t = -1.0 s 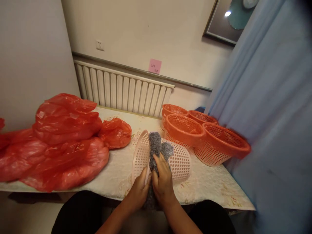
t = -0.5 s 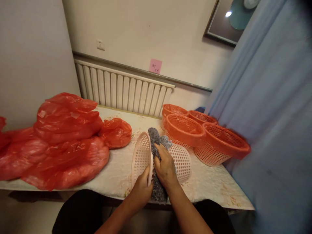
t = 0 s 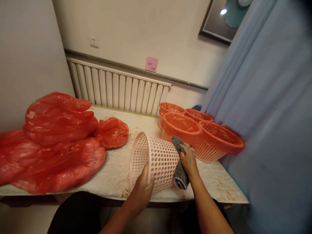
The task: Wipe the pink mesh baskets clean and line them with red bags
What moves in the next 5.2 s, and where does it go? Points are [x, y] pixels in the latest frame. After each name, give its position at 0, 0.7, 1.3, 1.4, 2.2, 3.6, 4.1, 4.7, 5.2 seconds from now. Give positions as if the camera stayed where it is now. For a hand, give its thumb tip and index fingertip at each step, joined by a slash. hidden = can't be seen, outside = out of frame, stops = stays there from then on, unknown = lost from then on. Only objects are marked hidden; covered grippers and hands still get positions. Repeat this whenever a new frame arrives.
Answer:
gray cleaning cloth: [181, 161] [157, 168] [157, 159] [158, 159] [171, 174] [185, 163] [158, 171] [156, 162] [179, 161]
left hand: [154, 175]/[153, 160] [151, 179]/[153, 160] [154, 180]/[155, 158] [155, 175]/[156, 156] [154, 178]/[154, 162] [153, 180]/[151, 162] [151, 180]/[151, 161] [152, 192]/[154, 169] [153, 182]/[151, 164]
right hand: [182, 152]/[178, 144] [157, 184]/[154, 168] [156, 160]/[152, 145] [158, 160]/[153, 146] [170, 183]/[171, 169] [187, 161]/[187, 152] [156, 188]/[155, 173] [155, 166]/[151, 150] [180, 156]/[177, 146]

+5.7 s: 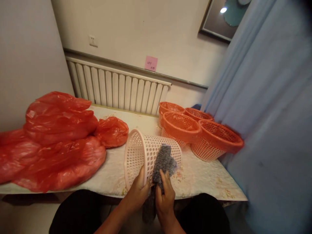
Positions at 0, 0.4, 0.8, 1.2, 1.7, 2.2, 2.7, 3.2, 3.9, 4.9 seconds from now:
gray cleaning cloth: [161, 173] [151, 159] [151, 159] [176, 159] [156, 169] [149, 158] [172, 160] [154, 168] [150, 158] [158, 169]
left hand: [150, 177]/[151, 161] [144, 194]/[148, 172] [149, 182]/[150, 160] [148, 179]/[149, 162] [146, 178]/[149, 160] [145, 191]/[151, 170] [146, 173]/[149, 160] [146, 173]/[148, 158] [149, 171]/[148, 155] [148, 169]/[149, 155]
right hand: [160, 185]/[160, 171] [152, 165]/[147, 150] [152, 161]/[147, 147] [177, 155]/[175, 146] [157, 183]/[154, 168] [149, 159]/[146, 144] [174, 158]/[171, 147] [154, 182]/[151, 167] [150, 162]/[147, 147] [159, 181]/[156, 166]

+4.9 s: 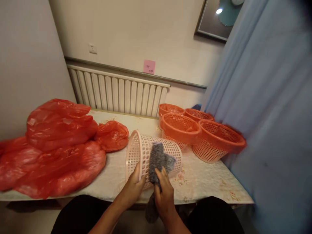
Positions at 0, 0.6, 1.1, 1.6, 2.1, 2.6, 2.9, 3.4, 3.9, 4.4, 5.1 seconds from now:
gray cleaning cloth: [158, 172] [154, 159] [157, 161] [168, 158] [165, 162] [147, 164] [146, 160] [156, 161] [173, 170] [147, 159] [168, 161]
left hand: [147, 173]/[148, 158] [146, 183]/[148, 169] [151, 168]/[148, 156] [146, 165]/[146, 155] [143, 163]/[144, 155] [141, 177]/[144, 166] [142, 183]/[145, 171] [144, 169]/[145, 160] [142, 171]/[145, 161] [140, 179]/[143, 168] [144, 171]/[143, 159]
right hand: [159, 184]/[155, 170] [156, 163]/[150, 149] [159, 166]/[154, 152] [170, 157]/[167, 146] [165, 169]/[161, 155] [146, 175]/[142, 158] [146, 161]/[141, 146] [158, 161]/[152, 148] [174, 174]/[174, 160] [147, 162]/[144, 147] [169, 160]/[166, 149]

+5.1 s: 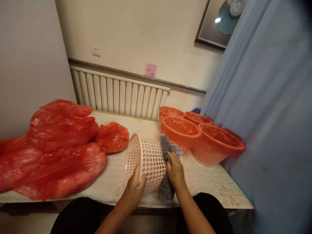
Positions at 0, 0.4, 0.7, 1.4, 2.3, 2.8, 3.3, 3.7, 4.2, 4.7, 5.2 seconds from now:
gray cleaning cloth: [168, 164] [176, 173] [151, 169] [152, 164] [152, 170] [149, 160] [174, 164] [171, 175] [150, 164] [153, 164] [179, 173]
left hand: [145, 173]/[144, 161] [144, 172]/[146, 161] [144, 178]/[146, 166] [148, 175]/[148, 159] [145, 181]/[147, 166] [146, 186]/[149, 168] [146, 176]/[149, 164] [147, 176]/[150, 166] [143, 196]/[149, 179] [149, 177]/[150, 163] [146, 177]/[149, 164]
right hand: [170, 163]/[167, 152] [177, 177]/[178, 166] [151, 183]/[148, 167] [154, 166]/[148, 151] [151, 185]/[149, 169] [150, 162]/[146, 148] [176, 163]/[174, 152] [170, 181]/[171, 169] [150, 170]/[146, 154] [155, 169]/[149, 154] [179, 176]/[179, 164]

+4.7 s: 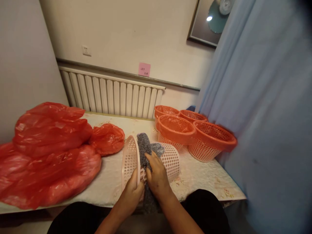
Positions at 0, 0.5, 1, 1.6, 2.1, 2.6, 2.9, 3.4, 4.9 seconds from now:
gray cleaning cloth: [148, 163] [175, 170] [146, 164] [157, 162] [172, 176] [147, 165] [151, 165] [170, 164] [164, 163]
left hand: [144, 177]/[146, 163] [142, 176]/[145, 164] [142, 195]/[146, 178] [144, 175]/[147, 164] [145, 175]/[148, 165] [143, 191]/[147, 176] [144, 198]/[148, 184] [144, 179]/[147, 168] [143, 178]/[147, 167]
right hand: [150, 168]/[144, 154] [175, 173]/[175, 162] [147, 172]/[143, 156] [159, 162]/[155, 149] [172, 177]/[174, 167] [149, 176]/[143, 160] [153, 165]/[148, 151] [172, 161]/[169, 151] [165, 163]/[161, 151]

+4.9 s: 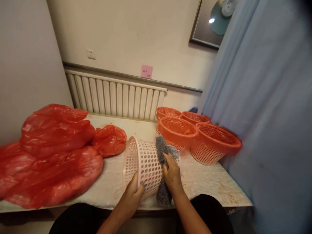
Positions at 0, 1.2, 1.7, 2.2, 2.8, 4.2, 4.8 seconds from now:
pale pink mesh basket: [148, 167] [154, 166] [153, 164] [152, 165] [150, 167] [150, 166] [155, 167]
gray cleaning cloth: [165, 166] [174, 168] [171, 173] [148, 169] [173, 162] [171, 162] [150, 172]
left hand: [144, 181]/[148, 169] [144, 179]/[144, 172] [143, 174]/[143, 168] [143, 181]/[146, 170] [144, 188]/[146, 179] [147, 178]/[146, 169] [147, 187]/[146, 177]
right hand: [166, 165]/[163, 153] [174, 171]/[174, 161] [170, 177]/[169, 166] [151, 184]/[145, 169] [174, 157]/[171, 148] [173, 158]/[171, 149] [152, 187]/[145, 172]

